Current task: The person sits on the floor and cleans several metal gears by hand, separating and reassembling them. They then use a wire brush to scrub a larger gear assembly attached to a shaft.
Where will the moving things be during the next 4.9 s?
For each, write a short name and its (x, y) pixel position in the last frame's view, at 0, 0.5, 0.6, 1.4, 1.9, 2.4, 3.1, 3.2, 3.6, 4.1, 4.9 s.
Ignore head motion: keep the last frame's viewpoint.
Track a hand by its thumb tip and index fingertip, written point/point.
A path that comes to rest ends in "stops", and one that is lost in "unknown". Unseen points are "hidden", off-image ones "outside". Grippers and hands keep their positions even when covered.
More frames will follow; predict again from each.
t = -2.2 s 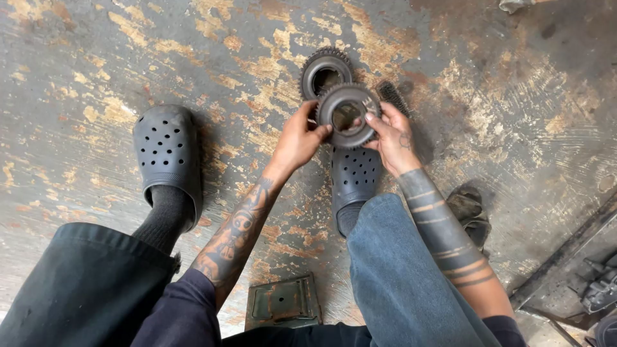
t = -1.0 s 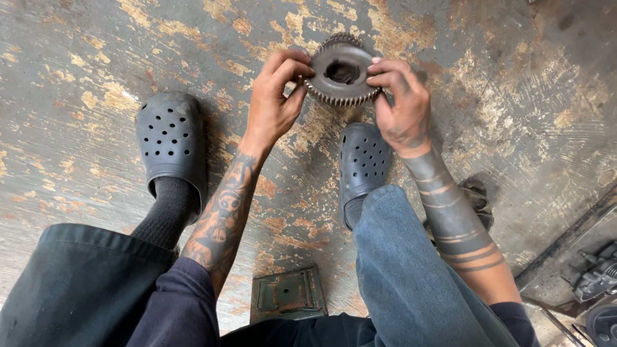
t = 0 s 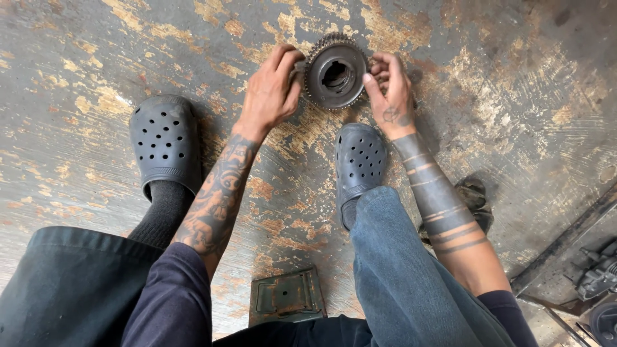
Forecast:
largest steel gear: (336, 75) (336, 78) (335, 79) (335, 84) (329, 93) (330, 109) (328, 98) (330, 100) (323, 100) (315, 92) (320, 86)
second-largest steel gear: (335, 41) (335, 52) (335, 53) (342, 58) (339, 88) (337, 101) (340, 87) (343, 89) (335, 90) (328, 84) (327, 82)
medium dark ring gear: hidden hidden hidden hidden (332, 81) (332, 95) (334, 82) (336, 85) (331, 84) (325, 77) (324, 81)
smallest steel ring gear: hidden hidden hidden hidden (333, 72) (333, 88) (338, 74) (341, 76) (336, 75) (331, 69) (326, 80)
left hand: (297, 71)/(300, 58) (318, 73)/(308, 52) (318, 73)/(308, 51) (322, 77)/(316, 51) (321, 93)/(325, 66) (320, 102)/(328, 77) (314, 91)/(324, 56) (316, 93)/(328, 60) (302, 99)/(304, 58) (312, 85)/(317, 80) (313, 101)/(295, 74)
right hand: (366, 76)/(372, 56) (343, 77)/(362, 59) (341, 78)/(361, 59) (342, 77)/(359, 56) (329, 83)/(345, 54) (335, 105)/(335, 77) (333, 109)/(339, 77) (335, 105)/(343, 83) (335, 104)/(342, 83) (335, 94)/(331, 81) (330, 106)/(318, 94)

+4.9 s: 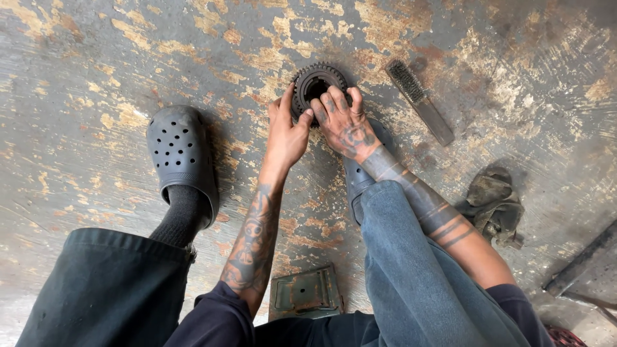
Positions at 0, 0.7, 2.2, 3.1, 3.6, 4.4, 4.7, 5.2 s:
medium dark ring gear: (320, 92) (320, 94) (320, 105) (322, 102) (324, 105) (356, 92) (350, 97) (354, 49)
smallest steel ring gear: (320, 91) (323, 99) (355, 46) (354, 45) (354, 45) (354, 45) (354, 45) hidden
left hand: (309, 113)/(292, 87) (303, 121)/(291, 95) (306, 104)/(291, 96) (303, 102)/(298, 105) (311, 102)/(299, 88) (333, 108)/(329, 113) (333, 113)/(334, 115) (304, 96)/(294, 78)
right hand: (330, 115)/(316, 104) (322, 124)/(317, 110) (369, 53)/(380, 31) (340, 100)/(347, 84) (343, 105)/(345, 90) (385, 110)/(388, 100) (381, 107)/(390, 82) (377, 66)/(390, 49)

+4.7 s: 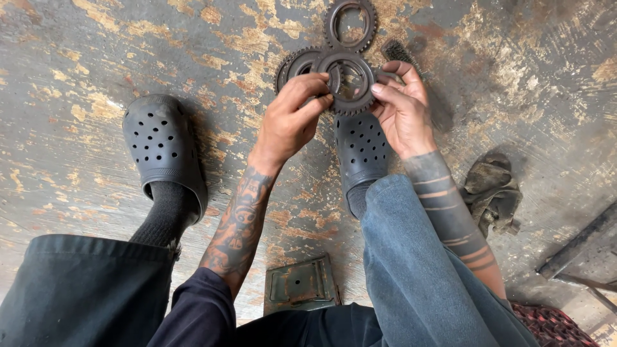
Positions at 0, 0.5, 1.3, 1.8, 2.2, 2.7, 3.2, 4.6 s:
second-largest steel gear: (310, 75) (310, 75) (310, 75) (308, 85) (312, 94) (342, 87) (357, 53) (351, 13)
medium dark ring gear: (346, 82) (349, 29) (346, 22) (346, 22) (346, 22) (346, 22) (346, 22) hidden
wire brush: (403, 60) (403, 60) (414, 86) (419, 74) (420, 81) stops
left hand: (328, 100)/(329, 102) (297, 82)/(286, 62) (298, 79)/(286, 60) (291, 83)/(286, 63) (294, 99)/(287, 70) (319, 107)/(325, 95) (286, 71)/(283, 41) (290, 85)/(278, 66)
right hand: (379, 92)/(388, 65) (374, 49)/(387, 30) (408, 89)/(435, 52) (392, 91)/(413, 60) (332, 91)/(343, 62) (396, 66)/(368, 64) (389, 70)/(391, 45) (353, 84)/(369, 62)

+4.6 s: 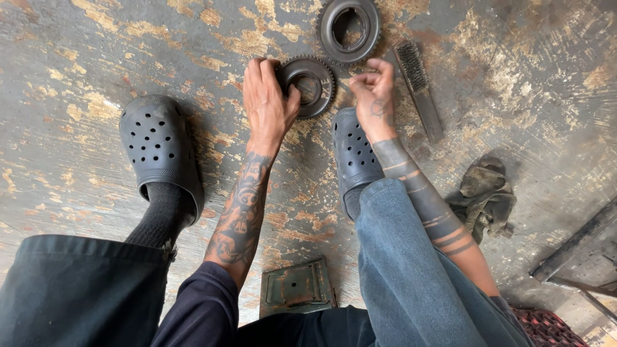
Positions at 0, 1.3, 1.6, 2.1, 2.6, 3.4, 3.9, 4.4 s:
largest steel gear: (306, 87) (367, 78) (373, 46) (349, 22) (353, 23) (344, 22) (342, 29) (346, 28)
left hand: (289, 85)/(277, 66) (290, 58)/(336, 38) (333, 60)/(328, 6) (310, 37)/outside (323, 22)/outside (326, 17)/outside (317, 25)/outside (321, 27)/outside
right hand: (351, 84)/(368, 62) (378, 84)/(385, 78) (393, 76)/(387, 84) (372, 54)/(380, 24) (377, 45)/(384, 24) (366, 45)/(374, 30) (348, 26)/(376, 1) (350, 28)/outside

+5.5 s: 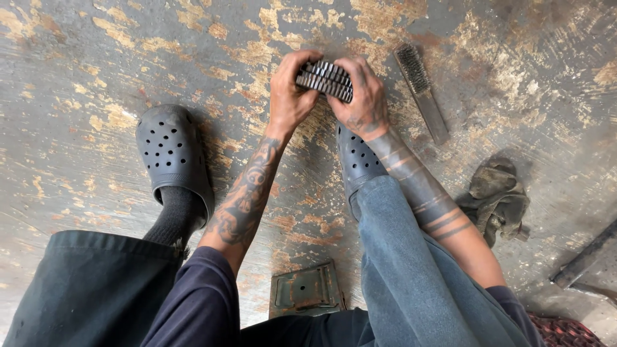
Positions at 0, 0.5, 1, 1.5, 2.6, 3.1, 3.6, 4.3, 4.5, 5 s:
largest steel gear: (323, 88) (331, 108) hidden hidden hidden hidden hidden hidden hidden hidden
second-largest steel gear: (326, 79) (335, 98) hidden hidden hidden hidden hidden hidden hidden hidden
medium dark ring gear: (329, 72) (341, 85) hidden hidden hidden hidden hidden hidden hidden hidden
smallest steel ring gear: (331, 67) (346, 74) hidden hidden hidden hidden hidden hidden hidden hidden
left hand: (317, 78)/(318, 56) (343, 79)/(332, 61) unknown
right hand: (328, 84)/(337, 60) (336, 98)/(347, 71) unknown

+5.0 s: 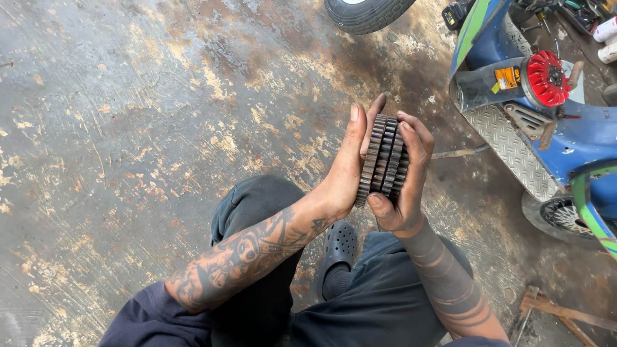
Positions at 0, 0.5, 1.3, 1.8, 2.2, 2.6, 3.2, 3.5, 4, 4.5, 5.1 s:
largest steel gear: (369, 161) (367, 165) (365, 175) (359, 171) (364, 174) (368, 177) (364, 173) (367, 168) (362, 165) (358, 166) (357, 171)
second-largest steel gear: (382, 159) (379, 163) (378, 174) (369, 167) (372, 167) (376, 171) (374, 167) (377, 163) (372, 160) (369, 161) (366, 164)
medium dark ring gear: (393, 161) (392, 165) (391, 173) (378, 163) (381, 160) (386, 164) (385, 160) (388, 159) (385, 155) (381, 154) (377, 157)
smallest steel ring gear: (403, 164) (402, 168) (403, 175) (388, 160) (391, 155) (397, 158) (397, 153) (400, 157) (398, 153) (393, 149) (422, 134)
left hand: (349, 111)/(377, 97) (362, 122)/(380, 101) (379, 124)/(385, 108) (329, 109)/(381, 134) (338, 115)/(385, 130) (337, 120)/(388, 134) (336, 113)/(393, 126) (338, 107)/(395, 124) (335, 104)/(383, 124) (328, 108)/(382, 124) (330, 110)/(390, 129)
right hand: (366, 197)/(399, 122) (365, 198)/(394, 123) (369, 205)/(390, 127) (379, 172)/(359, 114) (414, 156)/(379, 105) (407, 165)/(391, 116) (430, 182)/(390, 123) (418, 188)/(412, 113) (380, 208)/(404, 108) (383, 194)/(414, 96) (451, 151)/(414, 79)

